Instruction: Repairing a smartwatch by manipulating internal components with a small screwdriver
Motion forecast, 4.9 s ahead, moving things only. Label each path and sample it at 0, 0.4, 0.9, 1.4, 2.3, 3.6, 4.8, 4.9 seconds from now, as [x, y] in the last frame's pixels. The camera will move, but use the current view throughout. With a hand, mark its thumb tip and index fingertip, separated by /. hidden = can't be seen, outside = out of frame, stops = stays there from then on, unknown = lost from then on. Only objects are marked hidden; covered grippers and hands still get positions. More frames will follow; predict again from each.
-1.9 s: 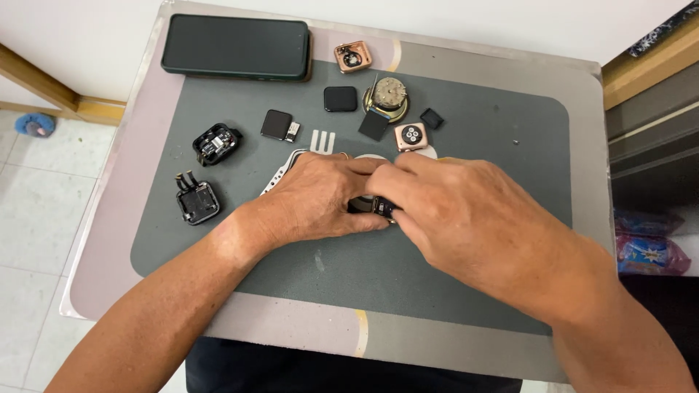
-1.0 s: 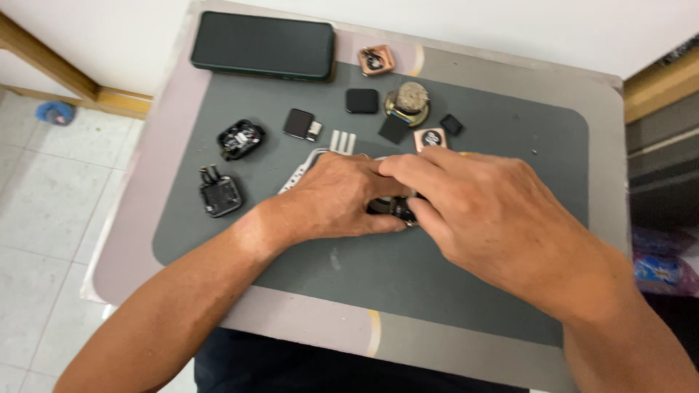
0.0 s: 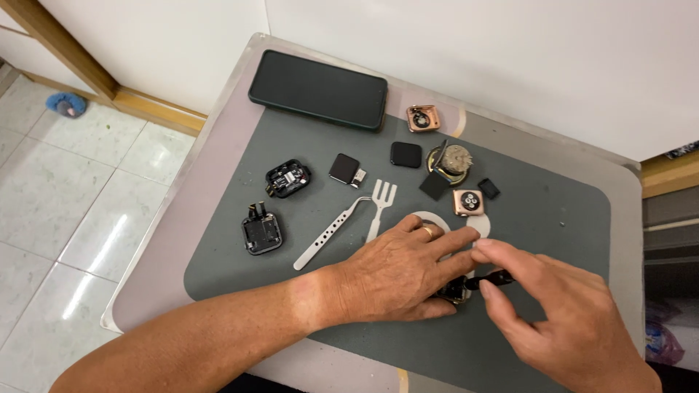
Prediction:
small black screwdriver: [489, 279] [492, 284] [495, 289] [502, 290] hidden hidden [500, 291] [504, 291]
left hand: [452, 306]/[485, 252] [456, 305]/[452, 268] [454, 304]/[452, 270] [454, 302]/[463, 265] [448, 304]/[455, 265] [450, 297]/[463, 266] [454, 296]/[453, 270] [454, 297]/[449, 271]
right hand: [485, 293]/[485, 241] [478, 295]/[468, 273] [487, 289]/[478, 267] [488, 286]/[486, 261] [482, 298]/[470, 271] [495, 289]/[487, 264] [485, 277]/[483, 258] [489, 277]/[484, 255]

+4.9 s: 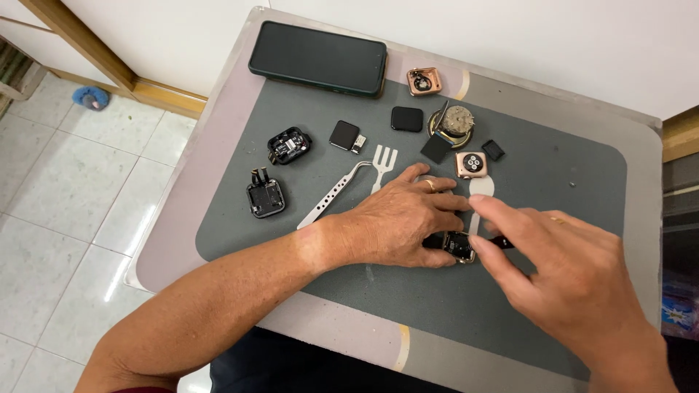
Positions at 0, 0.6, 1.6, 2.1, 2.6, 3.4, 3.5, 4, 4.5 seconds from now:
right hand: [483, 230]/[476, 207] [485, 230]/[480, 209] [487, 246]/[471, 210] [482, 253]/[486, 202] [487, 235]/[484, 209] [496, 236]/[478, 202] [494, 233]/[478, 206] [493, 245]/[472, 206] [490, 234]/[480, 207]

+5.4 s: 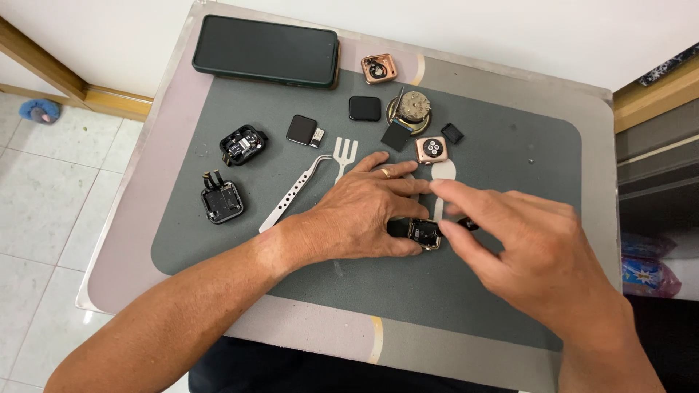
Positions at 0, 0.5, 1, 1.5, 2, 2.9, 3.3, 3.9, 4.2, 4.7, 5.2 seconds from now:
small black screwdriver: [463, 224] [456, 230] [459, 229] [461, 228] [458, 229] [457, 232] [454, 231] [450, 235] [447, 237] [457, 230] [463, 230]
left hand: [415, 251]/[424, 222] [418, 249]/[433, 217] [419, 249]/[435, 214] [419, 250]/[424, 222] [420, 250]/[428, 220] [420, 251]/[428, 220] [419, 248]/[425, 222] [420, 251]/[435, 215] [421, 251]/[436, 215] [422, 250]/[429, 220] [423, 250]/[426, 221]
right hand: [447, 220]/[435, 190] [444, 226]/[431, 202] [447, 233]/[424, 204] [449, 223]/[438, 202] [445, 223]/[435, 205] [446, 228]/[434, 205] [449, 226]/[432, 198] [456, 237]/[428, 205] [455, 241]/[425, 208] [455, 228]/[434, 204] [452, 229]/[437, 201]

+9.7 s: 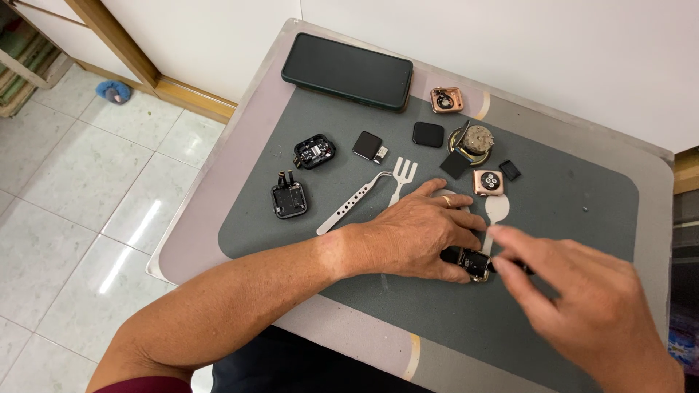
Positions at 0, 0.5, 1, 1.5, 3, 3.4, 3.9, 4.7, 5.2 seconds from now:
opened black smartwatch: [474, 263] [474, 263] [475, 264] [474, 264] [440, 254] [467, 262] [476, 264] stops
small black screwdriver: [509, 265] [510, 265] [520, 263] [517, 264] hidden hidden [525, 260] stops
left hand: [466, 279]/[471, 254] [463, 275]/[472, 251] [466, 278]/[475, 249] [464, 276]/[481, 250] [463, 272]/[481, 241] [463, 278]/[485, 247] [467, 278]/[474, 250] [464, 277]/[484, 245] [465, 278]/[474, 250]
right hand: [504, 262]/[492, 235] [510, 264]/[492, 230] [511, 255]/[499, 226] [508, 260]/[496, 230] [516, 253]/[494, 227] [515, 257]/[494, 225] [512, 251]/[504, 222] [511, 263]/[494, 232] [514, 256]/[500, 228]

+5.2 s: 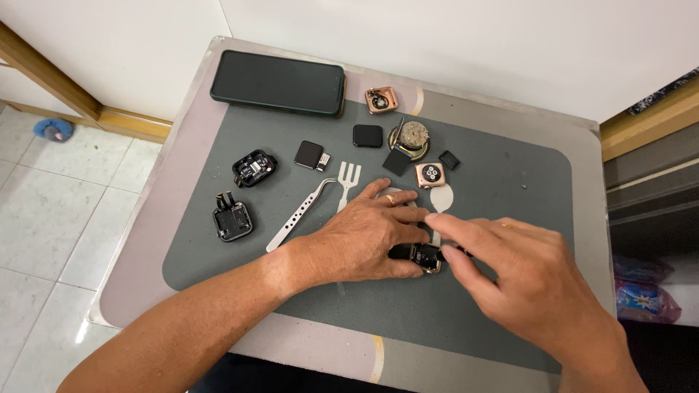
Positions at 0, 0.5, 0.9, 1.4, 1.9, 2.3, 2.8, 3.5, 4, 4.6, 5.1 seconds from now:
left hand: [418, 273]/[424, 244] [421, 271]/[436, 230] [423, 271]/[426, 239] [422, 270]/[428, 241] [423, 272]/[428, 243] [424, 271]/[434, 242] [421, 276]/[423, 251] stops
right hand: [451, 247]/[432, 222] [451, 255]/[431, 219] [448, 251]/[432, 226] [449, 253]/[428, 226] [454, 254]/[429, 228] [448, 259]/[423, 233] [456, 256]/[441, 229] [453, 260]/[432, 229] [448, 253]/[432, 227] [445, 257]/[421, 231] [450, 247]/[430, 224]

